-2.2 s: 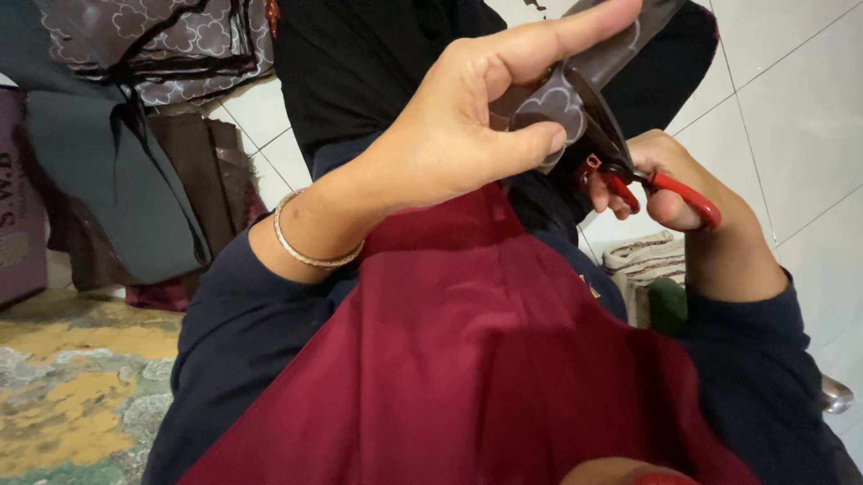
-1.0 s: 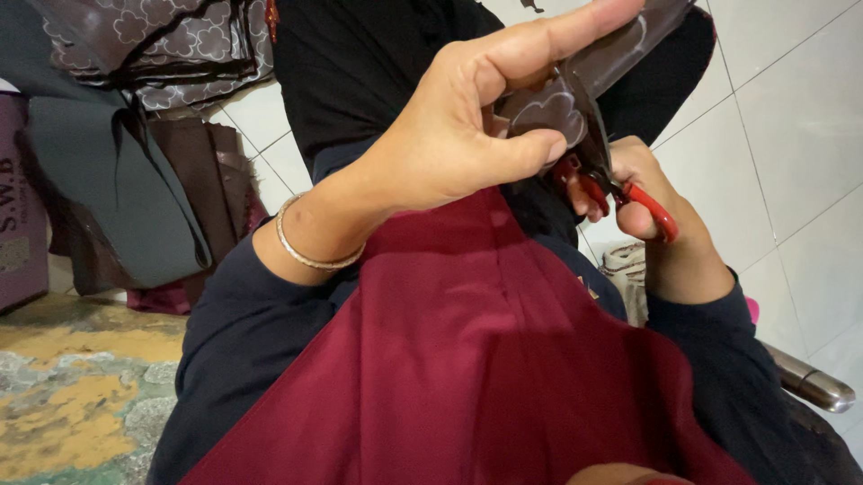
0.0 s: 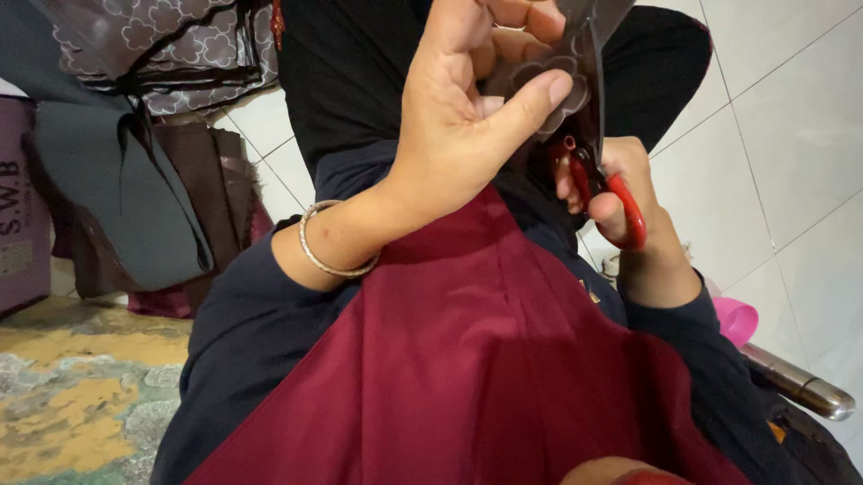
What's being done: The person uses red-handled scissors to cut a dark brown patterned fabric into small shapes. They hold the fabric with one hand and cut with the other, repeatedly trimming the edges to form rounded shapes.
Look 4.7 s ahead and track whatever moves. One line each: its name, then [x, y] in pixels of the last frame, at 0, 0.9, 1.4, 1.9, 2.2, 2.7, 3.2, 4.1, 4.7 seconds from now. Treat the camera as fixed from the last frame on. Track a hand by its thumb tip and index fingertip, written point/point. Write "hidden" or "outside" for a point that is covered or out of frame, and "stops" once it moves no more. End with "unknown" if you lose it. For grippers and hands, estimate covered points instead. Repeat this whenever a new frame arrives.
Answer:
red-handled scissors: [595, 162] [600, 159] [605, 154] [599, 149] [601, 154] [597, 153] [599, 155] [618, 145] [618, 102]
brown fabric flower cutout: [550, 92] [552, 92] [551, 93] [545, 86] [539, 95] [541, 96] [541, 99] [532, 96] [518, 50]
brown patterned fabric strip: [593, 19] [575, 23] [565, 18] [568, 11] [594, 17] [616, 23] [621, 26] [610, 31] [554, 76]
left hand: [559, 87]/[531, 19] [556, 80]/[520, 18] [557, 81]/[521, 27] [550, 75]/[517, 73] [543, 89]/[531, 34] [549, 90]/[526, 27] [554, 95]/[532, 27] [545, 93]/[550, 20] [530, 33]/[529, 5]
right hand: [614, 214]/[571, 191] [631, 207]/[585, 192] [628, 199]/[589, 180] [623, 198]/[575, 175] [633, 198]/[573, 178] [623, 198]/[582, 185] [621, 197]/[587, 186] [645, 194]/[620, 182] [655, 157]/[580, 150]

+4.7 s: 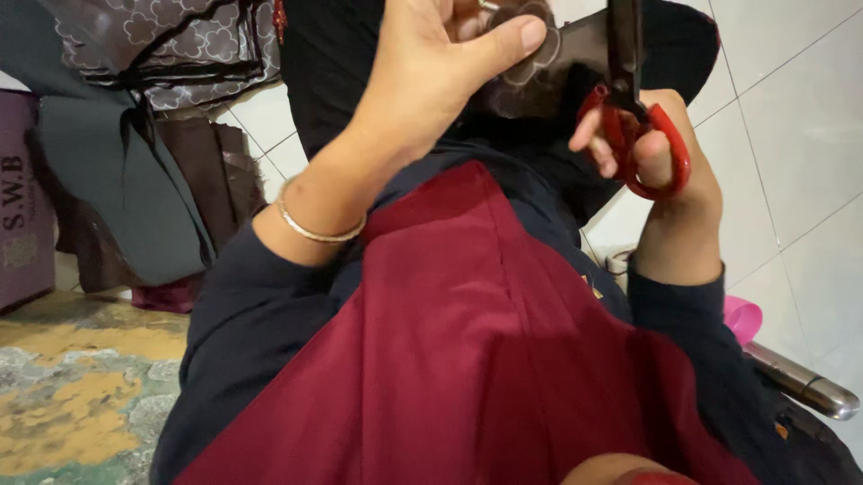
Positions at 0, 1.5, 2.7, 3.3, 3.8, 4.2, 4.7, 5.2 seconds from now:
red-handled scissors: [624, 97] [608, 72] [637, 75] [561, 132] [560, 143] [562, 146] [564, 148] [583, 151]
brown fabric flower cutout: [523, 43] [523, 100] [534, 94] [519, 53] [523, 59] [523, 60] [523, 62] [513, 68]
brown patterned fabric strip: [560, 70] [520, 44] stops
left hand: [536, 26]/outside [520, 65]/[525, 76] [539, 87]/[537, 72] [533, 63]/[527, 53] [538, 68]/[526, 67] [538, 70]/[527, 71] [542, 76]/[531, 73] [526, 81]/[539, 67]
right hand: [661, 152]/[585, 145] [550, 102]/[557, 82] [562, 98]/[575, 77] [553, 181]/[530, 150] [556, 189]/[532, 177] [555, 189]/[538, 182] [560, 190]/[548, 191] [572, 198]/[561, 176]

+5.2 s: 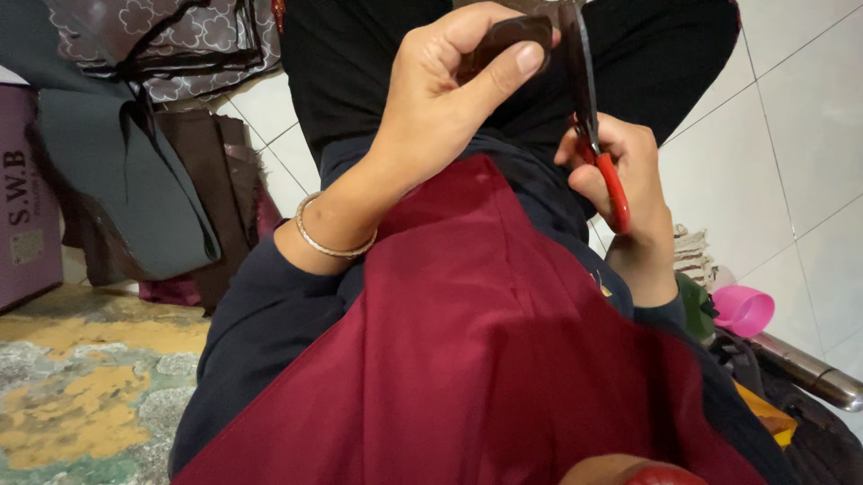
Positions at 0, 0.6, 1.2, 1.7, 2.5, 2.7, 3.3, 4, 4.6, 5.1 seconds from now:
red-handled scissors: [591, 132] [588, 147] [594, 158] [610, 158] [589, 148] [589, 142] [594, 145] [590, 137] [643, 53] [643, 4]
brown fabric flower cutout: [516, 43] [515, 57] [516, 76] [516, 80] [537, 85] [541, 85] [538, 86] [534, 81] [551, 49] [548, 49]
left hand: [530, 57]/[543, 42] [534, 63]/[527, 68] [537, 78]/[530, 90] [539, 83]/[530, 92] [558, 90]/[533, 101] [556, 89]/[528, 104] [556, 94]/[534, 105] [555, 85]/[532, 103] [564, 54]/[568, 53] [520, 18]/[529, 37]
right hand: [579, 180]/[568, 159] [570, 199]/[572, 174] [581, 209]/[586, 187] [599, 210]/[609, 191] [606, 204]/[553, 158] [603, 205]/[557, 161] [608, 204]/[576, 168] [588, 191]/[579, 167] [604, 118]/[574, 93] [583, 40]/[577, 51]

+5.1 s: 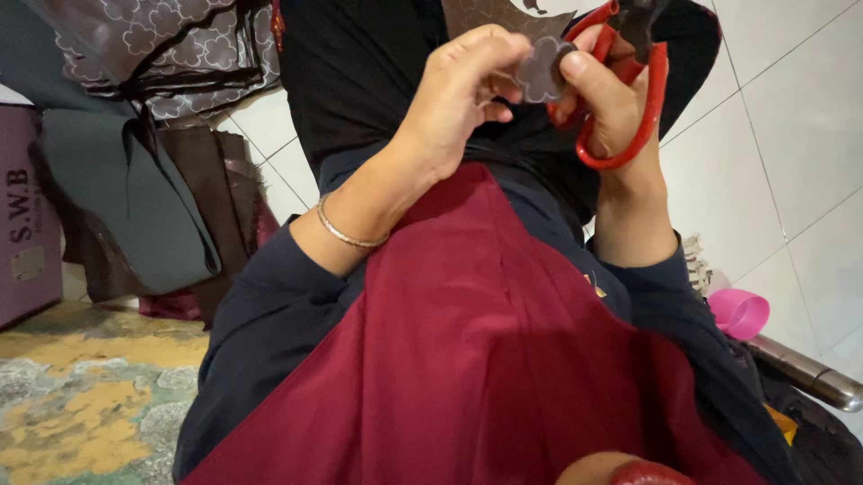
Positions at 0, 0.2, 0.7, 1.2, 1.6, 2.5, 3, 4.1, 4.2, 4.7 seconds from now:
red-handled scissors: [634, 27] [627, 27] [582, 107] [576, 126] [575, 131] [576, 127] [585, 123] [619, 74] [615, 57] [632, 25]
brown fabric flower cutout: [543, 69] [540, 65] [521, 72] [519, 83] [516, 86] [516, 88] [523, 82] [538, 78] [544, 79] [555, 35]
left hand: [516, 40]/[525, 58] [529, 53]/[531, 43] [526, 58]/[529, 38] [529, 80]/[514, 47] [532, 82]/[505, 31] [532, 75]/[510, 23] [541, 69]/[503, 37] [543, 57]/[523, 35] [545, 55]/[532, 36] [534, 55]/[538, 36]
right hand: [577, 61]/[571, 70] [568, 59]/[563, 68] [574, 157]/[552, 126] [575, 180]/[547, 151] [585, 189]/[541, 152] [587, 188]/[549, 153] [609, 181]/[563, 155] [594, 125]/[565, 99] [567, 97]/[562, 97] [578, 52]/[571, 73]

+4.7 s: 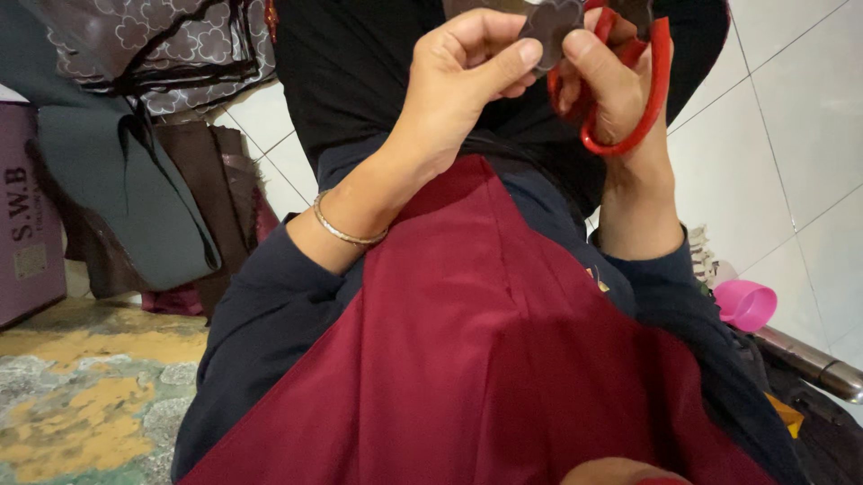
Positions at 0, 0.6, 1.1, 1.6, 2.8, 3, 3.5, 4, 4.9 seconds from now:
red-handled scissors: [631, 16] [629, 18] [555, 91] [559, 101] [573, 115] [575, 113] [583, 110] [618, 71] [655, 50]
brown fabric flower cutout: [553, 27] [514, 41] [508, 34] [513, 42] [517, 57] [517, 56] [517, 47] [528, 64] [564, 63]
left hand: [531, 47]/[535, 28] [528, 54]/[529, 38] [523, 40]/[515, 32] [529, 50]/[518, 47] [536, 61]/[515, 65] [537, 60]/[517, 65] [534, 54]/[519, 61] [544, 80]/[531, 75] [537, 72]/[548, 38]
right hand: [576, 44]/[569, 66] [581, 57]/[565, 66] [559, 150]/[519, 114] [567, 155]/[529, 135] [603, 174]/[539, 147] [602, 175]/[548, 145] [608, 172]/[553, 143] [599, 118]/[564, 100] [594, 67]/[581, 86]

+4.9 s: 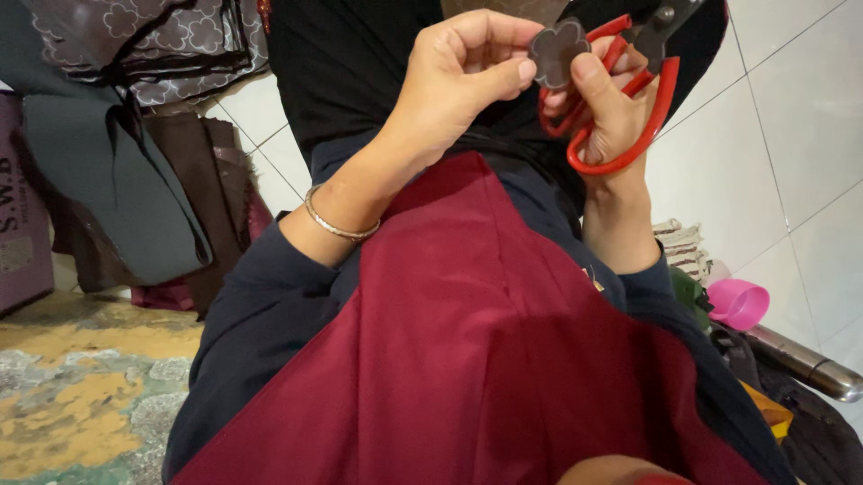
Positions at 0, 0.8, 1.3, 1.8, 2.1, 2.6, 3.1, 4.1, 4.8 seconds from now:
red-handled scissors: [650, 40] [615, 36] [588, 43] [560, 90] [551, 108] [578, 76] [627, 49] [555, 140] [554, 145]
brown fabric flower cutout: [558, 54] [531, 63] [515, 64] [500, 63] [501, 65] [502, 81] [529, 75] [469, 28] [468, 40]
left hand: [531, 62]/[542, 28] [498, 38]/[515, 35] [492, 50]/[505, 56] [507, 53]/[510, 43] [512, 59]/[510, 45] [522, 75]/[529, 42] [539, 70]/[534, 21] [488, 43]/outside [485, 56]/[480, 13]
right hand: [589, 58]/[576, 78] [560, 61]/[558, 63] [536, 65]/[533, 82] [551, 125]/[527, 115] [553, 157]/[525, 137] [548, 105]/[540, 91] [566, 79]/[556, 87] [523, 180]/[544, 164] [521, 185]/[555, 172]

